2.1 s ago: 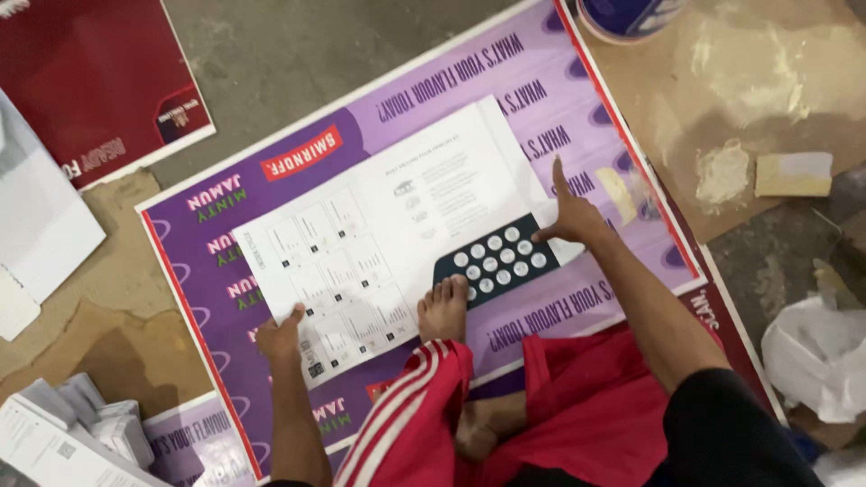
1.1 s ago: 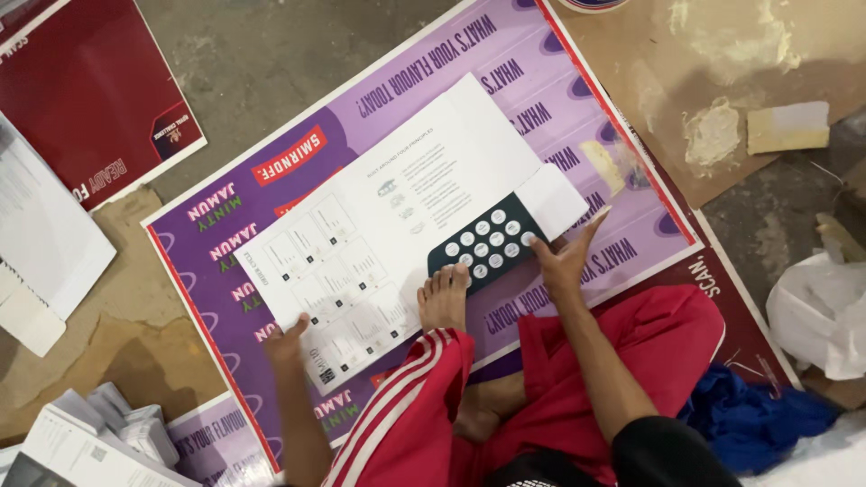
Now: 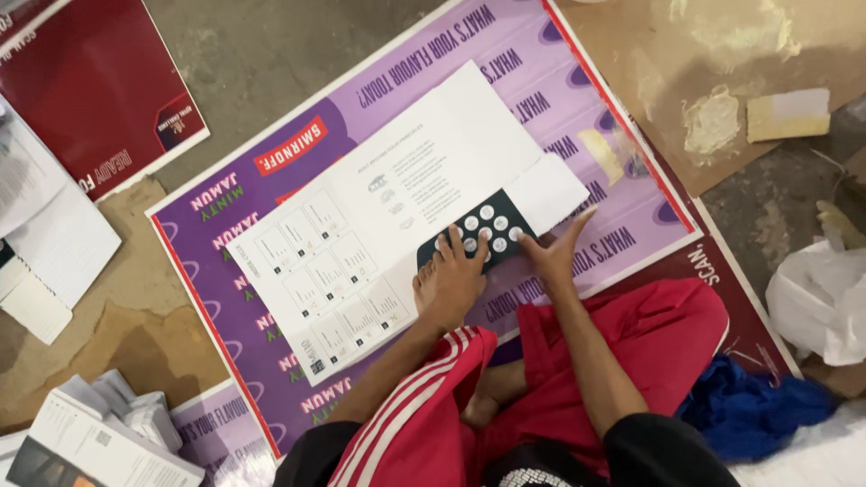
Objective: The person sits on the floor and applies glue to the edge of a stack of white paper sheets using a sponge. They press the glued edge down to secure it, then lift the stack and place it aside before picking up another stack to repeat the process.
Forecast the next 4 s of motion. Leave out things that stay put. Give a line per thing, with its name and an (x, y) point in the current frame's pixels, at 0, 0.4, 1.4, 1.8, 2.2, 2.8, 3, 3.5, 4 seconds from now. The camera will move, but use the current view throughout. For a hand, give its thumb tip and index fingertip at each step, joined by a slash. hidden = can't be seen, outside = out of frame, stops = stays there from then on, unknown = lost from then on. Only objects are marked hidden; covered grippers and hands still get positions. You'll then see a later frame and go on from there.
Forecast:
stack of white printed paper sheets: (401, 227) (405, 211) (399, 198) (391, 200) (392, 198) (392, 200) (382, 207) (399, 214) (398, 220)
left hand: (481, 269)/(484, 231) (480, 275)/(479, 235) (399, 127)/(395, 100) (402, 109)/(403, 85) (403, 111)/(406, 90) (406, 106)/(408, 78) (420, 162)/(413, 134) (403, 239)/(397, 227) (400, 244)/(395, 233)
right hand: (521, 231)/(590, 205) (515, 234)/(585, 211) (487, 238)/(547, 228) (505, 229)/(566, 225) (503, 231)/(561, 217) (506, 242)/(578, 230) (510, 242)/(582, 228) (518, 247)/(584, 231) (524, 242)/(595, 225)

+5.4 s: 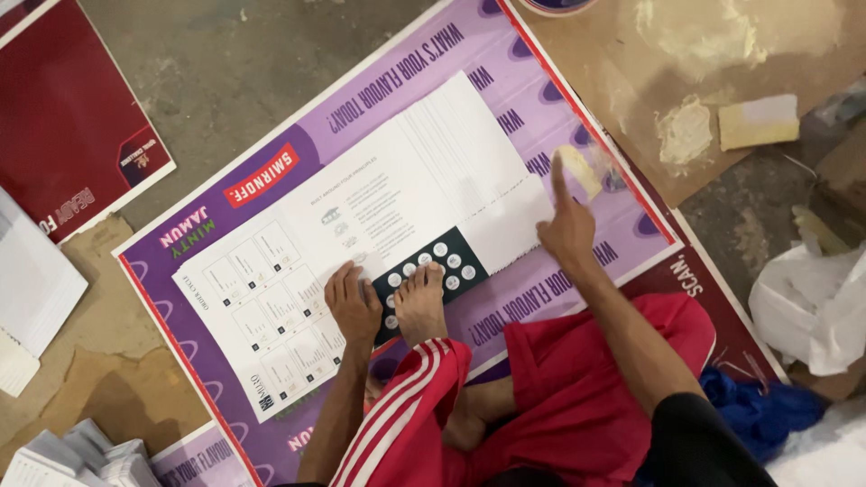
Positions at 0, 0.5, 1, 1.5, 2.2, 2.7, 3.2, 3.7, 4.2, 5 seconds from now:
left hand: (365, 278)/(359, 266) (363, 279)/(357, 267) (362, 277)/(355, 266) (361, 281)/(354, 269) (264, 332)/(230, 354) (252, 373)/(234, 391) (405, 290)/(396, 268) (471, 295)/(473, 252) (466, 296)/(472, 252) (486, 285)/(496, 238)
right hand: (544, 227)/(568, 156) (544, 215)/(577, 148) (513, 239)/(543, 184) (478, 262)/(487, 191) (466, 260)/(493, 185) (467, 264)/(492, 189) (510, 238)/(546, 173) (508, 242)/(526, 172) (507, 244)/(500, 183) (527, 231)/(553, 164)

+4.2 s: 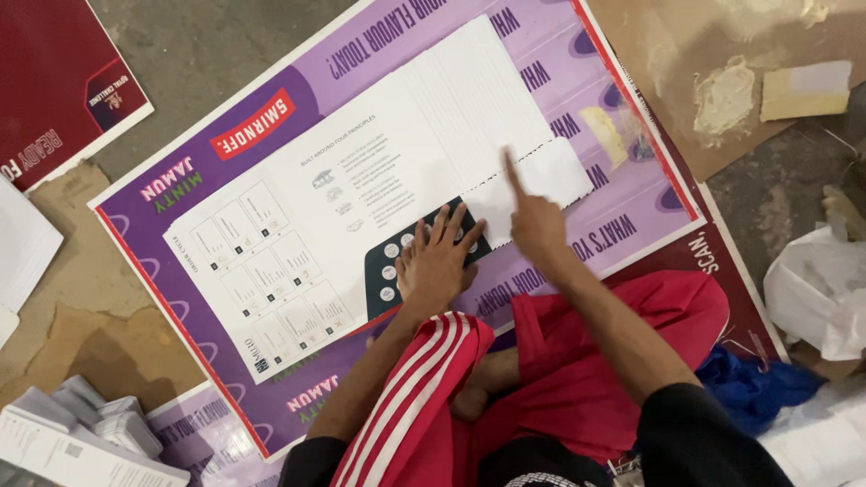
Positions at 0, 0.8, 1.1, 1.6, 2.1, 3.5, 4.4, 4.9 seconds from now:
stack of white printed paper sheets: (375, 204) (375, 204) (376, 212) (382, 217) (382, 211) (378, 204) (385, 197) (397, 194)
left hand: (472, 270)/(482, 224) (493, 259)/(508, 210) (509, 255)/(527, 208) (519, 256)/(533, 213) (519, 257)/(534, 210) (445, 218)/(420, 174) (391, 135)/(370, 88) (393, 128)/(377, 90)
right hand: (518, 215)/(516, 148) (540, 202)/(577, 129) (554, 200)/(600, 129) (572, 199)/(622, 129) (576, 193)/(587, 125) (503, 227)/(522, 158) (455, 266)/(498, 247) (456, 253)/(457, 230)

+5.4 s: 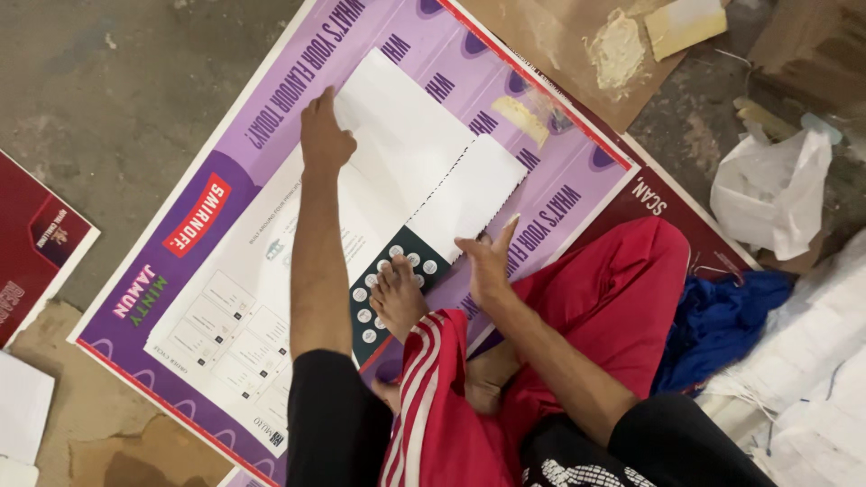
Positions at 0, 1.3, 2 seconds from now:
left hand: (346, 138)/(324, 91) (380, 142)/(350, 97) (380, 139)/(350, 93)
right hand: (458, 243)/(516, 218) (504, 201)/(555, 173) (502, 175)/(549, 115)

